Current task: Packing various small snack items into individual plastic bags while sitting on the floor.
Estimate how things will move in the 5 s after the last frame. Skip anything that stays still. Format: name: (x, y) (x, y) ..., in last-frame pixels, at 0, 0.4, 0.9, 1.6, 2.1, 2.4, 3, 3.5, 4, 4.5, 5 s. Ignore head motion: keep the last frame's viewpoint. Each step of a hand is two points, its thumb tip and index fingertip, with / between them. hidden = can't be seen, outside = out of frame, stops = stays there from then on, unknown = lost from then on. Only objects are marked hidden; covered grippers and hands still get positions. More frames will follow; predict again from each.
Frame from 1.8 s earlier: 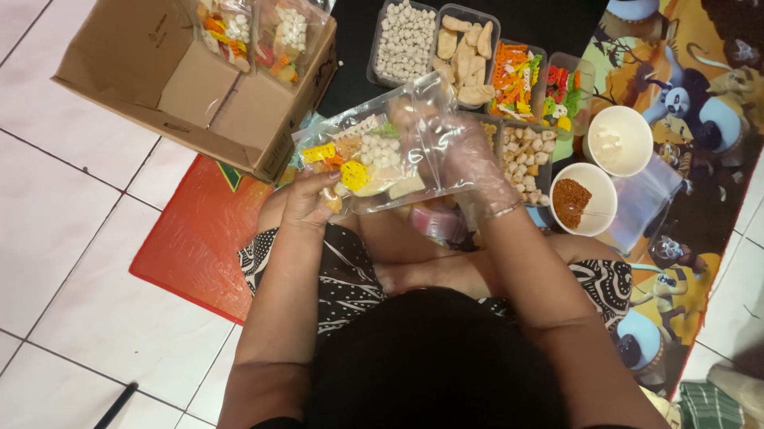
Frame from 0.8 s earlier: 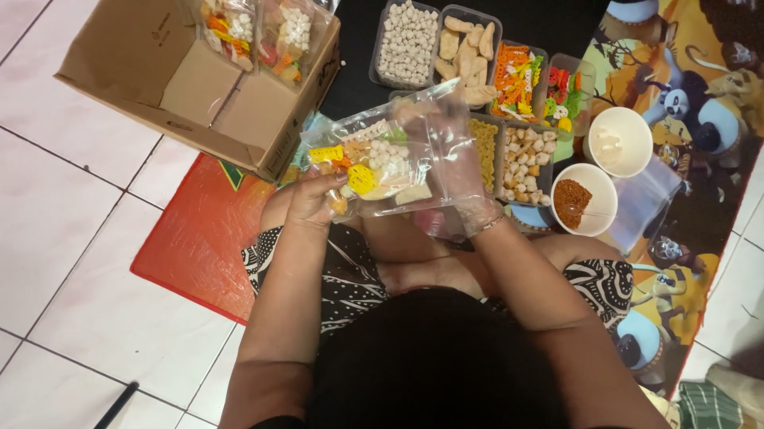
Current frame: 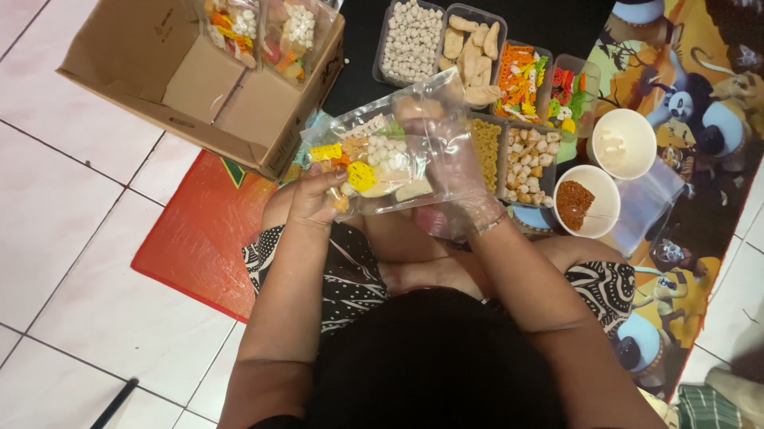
clear zip bag of mixed colorful snacks: (384, 153) (384, 149) (389, 153) (398, 155) (396, 152) (394, 148) (390, 150) (391, 154) (390, 153) (394, 155) (407, 160)
small sachet of red chili seasoning: hidden hidden hidden (478, 114) (477, 107) (482, 112) (475, 115) (466, 111) (469, 122) (472, 124) (468, 137)
left hand: (347, 179)/(346, 158) (348, 178)/(345, 161) (350, 179)/(346, 155) (354, 180)/(354, 161) (356, 177)/(356, 156) (353, 176)/(353, 153) (352, 179)/(349, 153) (351, 181)/(351, 158) (352, 179)/(352, 160) (354, 180)/(353, 157) (361, 181)/(361, 165)
right hand: (406, 140)/(404, 133) (425, 145)/(415, 135) (474, 124)/(474, 114) (492, 115)/(503, 118) (497, 115)/(502, 111) (509, 113)/(506, 109) (486, 127)/(484, 126) (480, 125)/(470, 117) (494, 138)/(486, 121) (494, 142)/(485, 129) (485, 151)/(475, 150)

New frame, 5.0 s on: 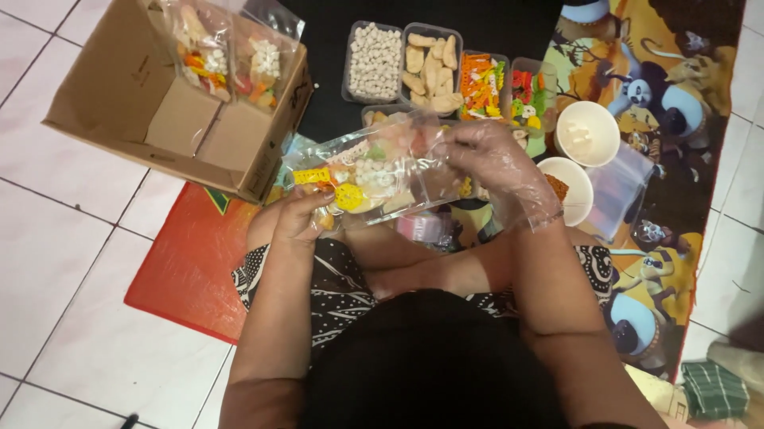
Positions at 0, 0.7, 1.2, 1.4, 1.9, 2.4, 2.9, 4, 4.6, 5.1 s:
clear zip bag of mixed colorful snacks: (372, 170) (395, 189) (401, 193) (400, 192) (401, 194) (401, 193) (399, 191) (401, 191) (401, 191) (435, 202)
small sachet of red chili seasoning: (424, 141) (426, 161) (420, 170) (425, 164) (420, 169) (420, 165) (417, 163) (409, 165) (410, 165) (442, 175)
left hand: (334, 196)/(333, 181) (352, 211)/(351, 180) (362, 214)/(361, 188) (362, 215)/(360, 191) (364, 217)/(362, 196) (364, 219)/(363, 199) (362, 220)/(361, 198) (364, 220)/(362, 198) (365, 222)/(361, 201) (358, 238)/(386, 193)
right hand: (441, 151)/(433, 152) (435, 175)/(436, 181) (441, 179)/(440, 165) (444, 172)/(441, 161) (435, 181)/(425, 166) (433, 170)/(415, 158) (444, 170)/(425, 159) (442, 170)/(444, 168) (445, 178)/(434, 174) (483, 174)/(476, 174)

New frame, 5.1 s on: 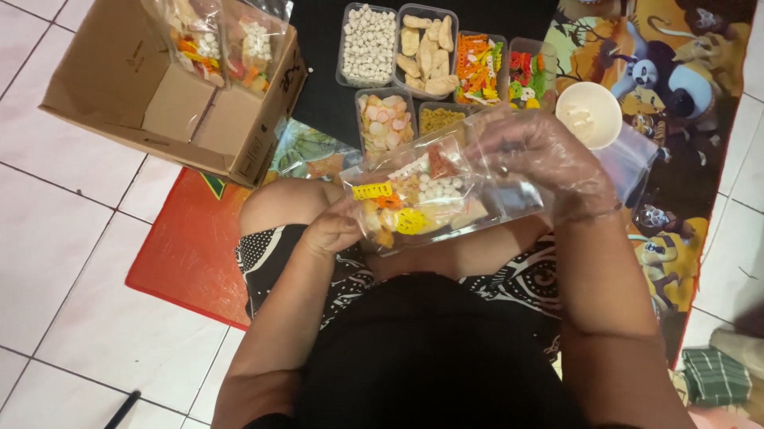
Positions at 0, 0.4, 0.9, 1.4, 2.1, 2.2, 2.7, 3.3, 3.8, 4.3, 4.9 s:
clear zip bag of mixed colorful snacks: (432, 191) (476, 209) (476, 219) (461, 206) (456, 207) (457, 207) (459, 211) (458, 210) (458, 205) (462, 210) (458, 219)
small sachet of red chili seasoning: (439, 163) (481, 179) (448, 204) (436, 195) (440, 203) (440, 203) (446, 206) (447, 206) (449, 205) hidden hidden
left hand: (356, 226)/(384, 182) (361, 210)/(417, 168) (466, 234)/(470, 195) (448, 210)/(449, 183) (441, 192)/(444, 176) (441, 192)/(444, 177) (454, 188)/(460, 179) (450, 187)/(457, 180) (455, 190)/(458, 186) (456, 189)/(456, 198) (461, 198)/(455, 215)
right hand: (481, 161)/(473, 161) (546, 175)/(514, 160) (484, 178)/(472, 183) (530, 146)/(512, 119) (489, 189)/(501, 177) (490, 189)/(501, 177) (501, 191)/(509, 178) (491, 194)/(498, 183) (495, 196)/(497, 188) (495, 199)/(497, 194) (480, 211)/(480, 210)

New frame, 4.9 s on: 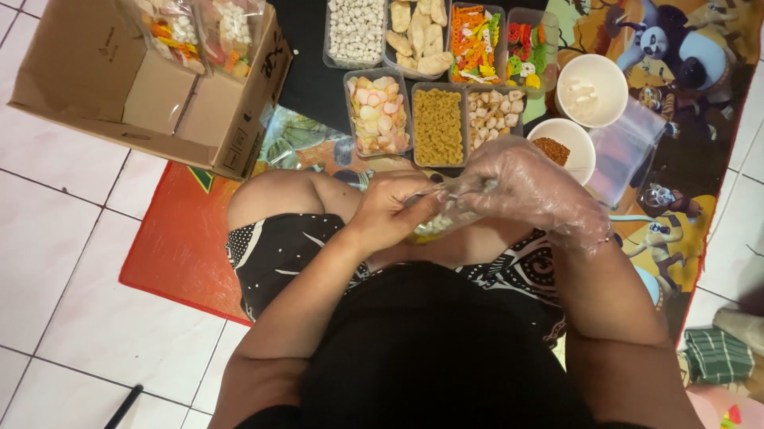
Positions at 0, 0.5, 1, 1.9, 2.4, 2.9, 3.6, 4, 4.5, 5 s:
clear zip bag of mixed colorful snacks: (439, 214) (432, 207) (421, 193) (422, 181) (420, 172) (405, 164) (287, 112) (114, 20) (108, 21) (117, 30)
small sachet of red chili seasoning: hidden (420, 205) hidden hidden hidden hidden hidden outside hidden hidden
left hand: (441, 193)/(435, 210) (425, 181)/(423, 191) (422, 179)/(417, 180) (402, 158)/(403, 162) (394, 150)/(393, 145) (384, 154)/(375, 147) (134, 89)/(189, 60) (159, 180)/(166, 174) (310, 193)/(269, 163) (300, 191)/(265, 159)
right hand: (463, 204)/(462, 203) (458, 196)/(458, 194) (442, 183)/(440, 190) (441, 175)/(443, 181) (472, 170)/(476, 172) (450, 171)/(454, 173) (321, 75)/(314, 70) outside outside outside

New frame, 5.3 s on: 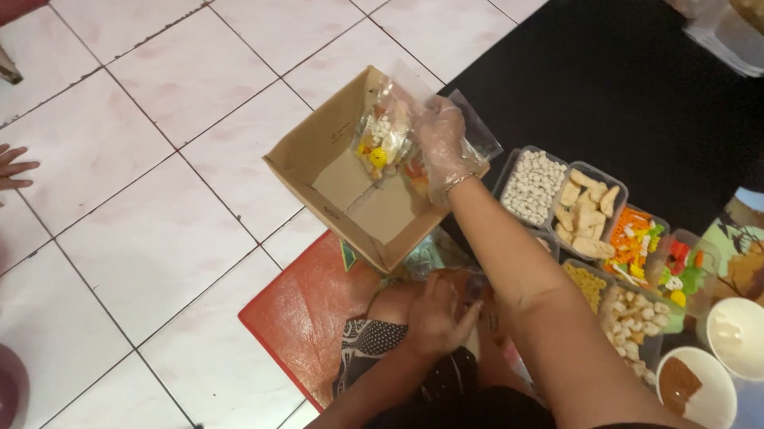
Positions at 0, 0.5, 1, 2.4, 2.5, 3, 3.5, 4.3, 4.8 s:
clear zip bag of mixed colorful snacks: (387, 129) (385, 130) (381, 127) (379, 132) (380, 133) (371, 140) stops
left hand: (477, 305)/(463, 270) (475, 298)/(456, 278) (482, 300)/(459, 293) (477, 298)/(464, 288) (478, 297)/(464, 289) (467, 313)/(459, 305) (483, 351)/(481, 348) outside (660, 428)/(668, 414)
right hand: (414, 119)/(425, 103) (428, 106)/(425, 106) (419, 116)/(416, 106) (413, 126)/(423, 111) (417, 128)/(423, 114) (505, 161)/(516, 146) (692, 360)/(695, 353) outside outside

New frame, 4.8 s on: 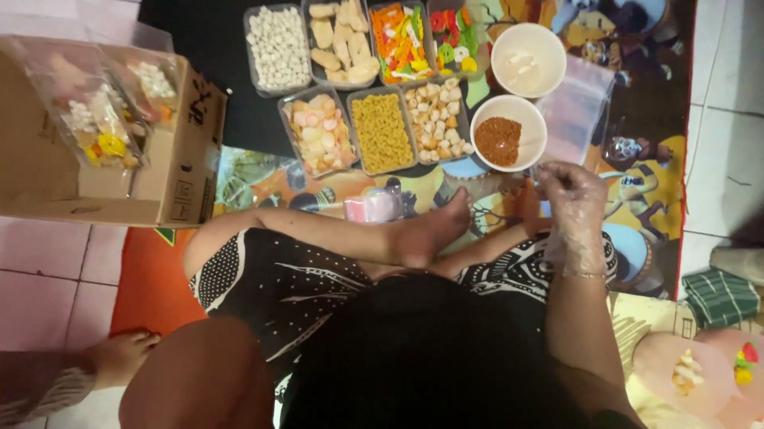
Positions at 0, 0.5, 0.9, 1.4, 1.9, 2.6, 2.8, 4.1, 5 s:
pink pack of small clear plastic bags: (370, 207) (370, 207) (370, 207) (370, 207) (370, 207) (370, 207) (370, 207) (370, 207) (390, 202)
left hand: (331, 203)/(320, 185) (357, 181)/(355, 158) (373, 212)/(374, 191) (365, 221)/(361, 204) (367, 215)/(371, 209) (289, 198)/(266, 174) (292, 186)/(282, 178) (307, 194)/(289, 190) (378, 183)/(384, 176)
right hand: (546, 178)/(547, 171) (520, 164)/(521, 155) (490, 172)/(490, 164) (482, 176)/(483, 168) (476, 181)/(478, 173) (480, 176)/(479, 171) (480, 175)/(479, 169) (401, 193)/(409, 189) (402, 198)/(392, 184)

